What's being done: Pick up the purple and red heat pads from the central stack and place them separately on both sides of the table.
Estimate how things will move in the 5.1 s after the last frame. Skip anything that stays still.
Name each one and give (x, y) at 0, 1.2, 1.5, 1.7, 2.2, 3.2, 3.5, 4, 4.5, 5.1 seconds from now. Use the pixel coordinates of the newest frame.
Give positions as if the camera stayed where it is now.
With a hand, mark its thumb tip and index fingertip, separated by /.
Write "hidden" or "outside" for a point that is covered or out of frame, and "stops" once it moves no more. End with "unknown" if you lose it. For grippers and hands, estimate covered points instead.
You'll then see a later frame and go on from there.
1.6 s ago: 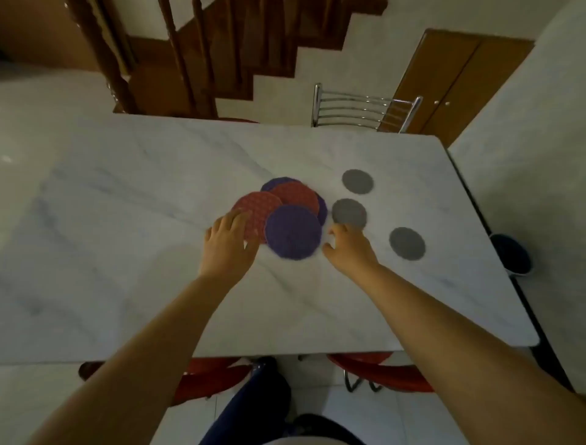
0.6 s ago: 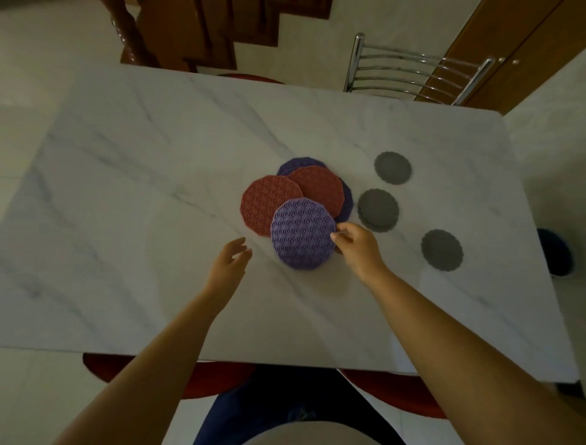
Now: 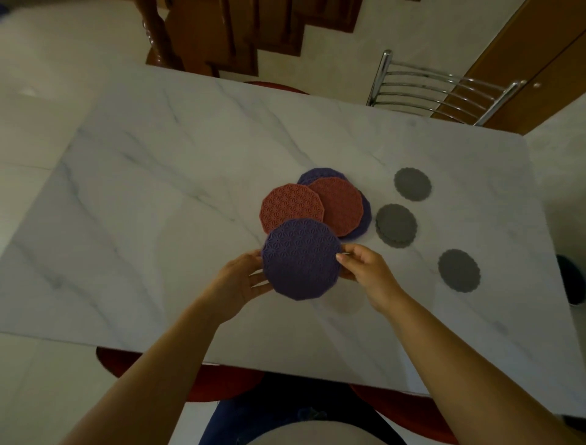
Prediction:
purple patterned heat pad: (302, 259) (256, 253) (274, 252) (283, 256) (310, 261) hidden hidden hidden hidden hidden
red patterned heat pad: (291, 209) (293, 213) (341, 203) (320, 229) (316, 255) (289, 248) (287, 242) (286, 248) (300, 256) hidden
red patterned heat pad: (336, 206) (336, 206) (336, 206) (336, 206) (336, 206) (331, 208) (331, 208) (364, 201) (323, 248) (315, 261)
left hand: (262, 258)/(274, 253) (223, 266)/(229, 255) (242, 263)/(249, 252) (257, 259)/(264, 248) (278, 263)/(286, 253) (256, 258)/(264, 246) (256, 253)/(263, 241) (255, 259)/(263, 249) (278, 263)/(286, 252) (284, 270)/(290, 259)
right hand: (337, 255)/(330, 250) (317, 203)/(323, 197) (369, 203)/(369, 198) (352, 222)/(349, 216) (343, 251)/(342, 235) (339, 211)/(363, 212) (338, 213)/(365, 207) (395, 204)/(392, 198) (358, 243)/(354, 235) (348, 261)/(347, 242)

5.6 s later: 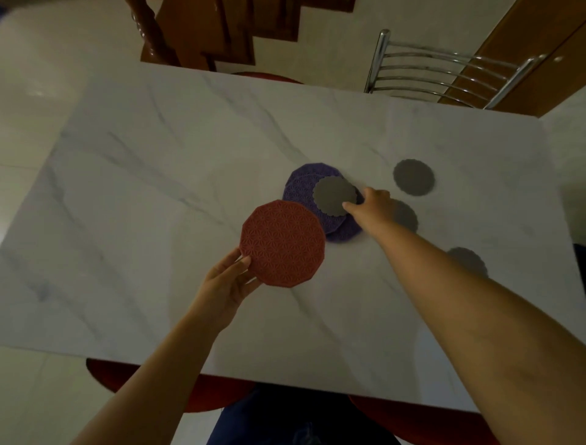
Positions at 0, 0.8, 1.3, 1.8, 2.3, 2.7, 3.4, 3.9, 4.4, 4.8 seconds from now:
red patterned heat pad: (283, 243) (297, 240) (296, 239) (288, 242) (274, 248) (271, 250) (292, 251) hidden hidden hidden
small gray scalloped pad: (334, 196) (333, 194) (396, 213) (399, 223) stops
purple patterned heat pad: (313, 202) (313, 202) (313, 202) (313, 202) (311, 202) (314, 209) (317, 242) (311, 251) (282, 248) (268, 250)
purple patterned heat pad: (341, 218) (341, 218) (341, 218) (341, 218) (341, 218) (341, 218) (341, 218) (341, 218) (333, 209) (331, 210)
left hand: (251, 261)/(258, 243) (263, 256)/(270, 240) (262, 255)/(270, 241) (255, 260)/(264, 244) (243, 268)/(249, 252) (240, 270)/(246, 254) (269, 263)/(279, 246) (274, 262)/(282, 243) (249, 264)/(256, 245) (235, 266)/(244, 249)
right hand: (343, 202)/(361, 195) (331, 202)/(352, 180) (413, 216)/(413, 213) (319, 208)/(350, 182) (310, 218)/(346, 184) (345, 199)/(347, 193) (356, 236)/(356, 229) (348, 246)/(350, 238) (344, 213)/(364, 198) (335, 216)/(365, 191)

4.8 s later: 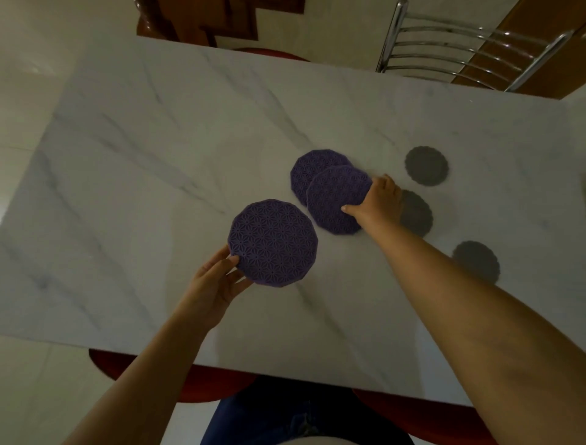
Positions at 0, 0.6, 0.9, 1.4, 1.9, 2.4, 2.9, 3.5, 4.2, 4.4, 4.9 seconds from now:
purple patterned heat pad: (273, 242) (294, 240) (303, 243) hidden hidden hidden hidden hidden hidden hidden hidden
purple patterned heat pad: (339, 200) (380, 180) (328, 231) (321, 244) (322, 244) (281, 220) (269, 222) (292, 230) hidden hidden hidden
purple patterned heat pad: (319, 174) (319, 174) (319, 174) (319, 174) (319, 174) (322, 178) (322, 175) (364, 202) (321, 250) (321, 251) (276, 223)
left hand: (238, 259)/(247, 241) (259, 254)/(267, 236) (273, 253)/(283, 233) (270, 252)/(285, 236) (281, 253)/(288, 237) (244, 237)/(253, 224) (236, 240)/(244, 227) (261, 244)/(269, 230) (276, 259)/(289, 247) (278, 250)/(292, 245) (243, 243)/(252, 231)
right hand: (342, 206)/(375, 180) (418, 184)/(419, 175) (369, 223)/(362, 215) (358, 249)/(357, 226) (356, 243)/(357, 220) (326, 188)/(357, 172) (330, 180)/(356, 162) (396, 208)/(403, 191) (356, 239)/(360, 222) (357, 240)/(360, 224) (344, 195)/(357, 198)

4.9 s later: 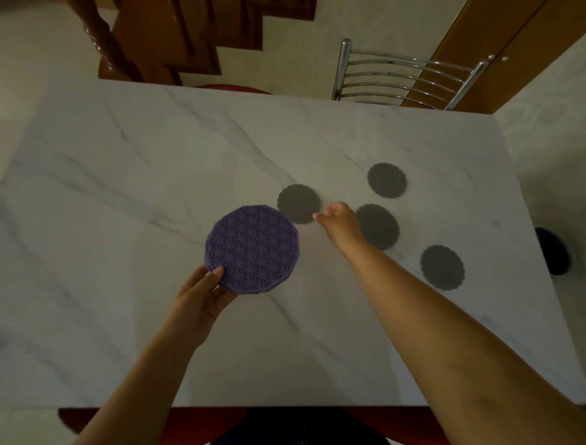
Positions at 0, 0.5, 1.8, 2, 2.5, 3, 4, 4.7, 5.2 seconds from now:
purple patterned heat pad: hidden hidden hidden hidden (473, 311) (441, 293) (440, 307) (394, 329) (412, 323)
purple patterned heat pad: (252, 249) (228, 255) (394, 304) (449, 319) (549, 315) (524, 237) (498, 227) stops
small gray scalloped pad: (299, 204) (297, 205) (359, 237) stops
left hand: (220, 272)/(229, 259) (193, 273)/(198, 263) (357, 316)/(358, 296) (416, 333)/(413, 311) (488, 338)/(482, 321) (449, 318)/(455, 308) (439, 333)/(433, 315) (360, 361)/(357, 336) (358, 360)/(358, 340)
right hand: (315, 215)/(328, 216) (292, 204)/(320, 190) (442, 305)/(441, 288) (498, 315)/(503, 309) outside (558, 242)/(550, 231) (513, 313)/(490, 297) (453, 346)/(463, 348) (478, 338)/(474, 326)

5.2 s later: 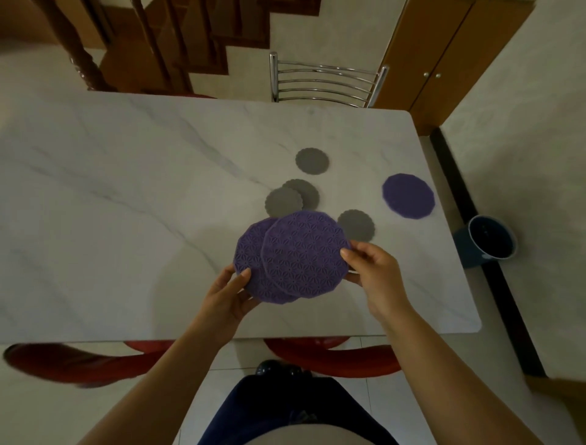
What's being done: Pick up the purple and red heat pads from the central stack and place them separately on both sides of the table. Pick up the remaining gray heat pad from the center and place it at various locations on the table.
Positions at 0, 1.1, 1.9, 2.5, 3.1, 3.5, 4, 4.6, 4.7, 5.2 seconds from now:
red patterned heat pad: hidden hidden hidden (36, 281) outside outside outside outside outside outside
purple patterned heat pad: (269, 261) (248, 262) (163, 282) (36, 274) (97, 268) (113, 285) (104, 281) stops
purple patterned heat pad: (306, 253) (333, 280) stops
left hand: (248, 272)/(253, 262) (221, 278)/(226, 270) (121, 300)/(132, 285) outside outside outside outside outside outside outside
right hand: (343, 249)/(341, 242) (366, 289)/(358, 280) (172, 279)/(199, 251) (50, 271)/(67, 265) (110, 267)/(112, 258) (124, 287)/(140, 283) (117, 287)/(123, 281) outside outside outside

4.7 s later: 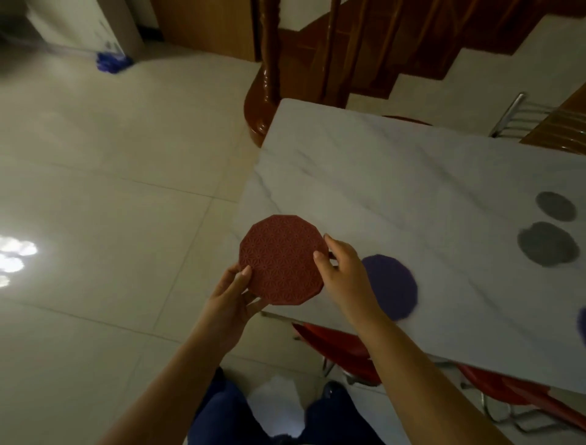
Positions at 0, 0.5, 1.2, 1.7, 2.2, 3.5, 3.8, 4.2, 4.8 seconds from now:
red patterned heat pad: hidden hidden hidden (293, 109) (312, 98) (315, 100) (318, 94) (333, 64) (364, 49)
red patterned heat pad: (283, 260) (173, 216) (260, 120) (299, 122) (296, 130) (286, 174) stops
left hand: (249, 273)/(257, 265) (125, 219)/(142, 215) (229, 101)/(243, 108) (288, 90)/(298, 106) (307, 80)/(316, 95) (310, 84)/(316, 92) (312, 76)/(320, 88) (327, 51)/(336, 61) (369, 40)/(375, 54)
right hand: (316, 249)/(324, 230) (196, 203)/(204, 193) (279, 117)/(283, 112) (301, 134)/(305, 140) (282, 147)/(289, 151) (276, 188)/(280, 201) (297, 162)/(303, 170) (335, 70)/(349, 79) (360, 49)/(361, 54)

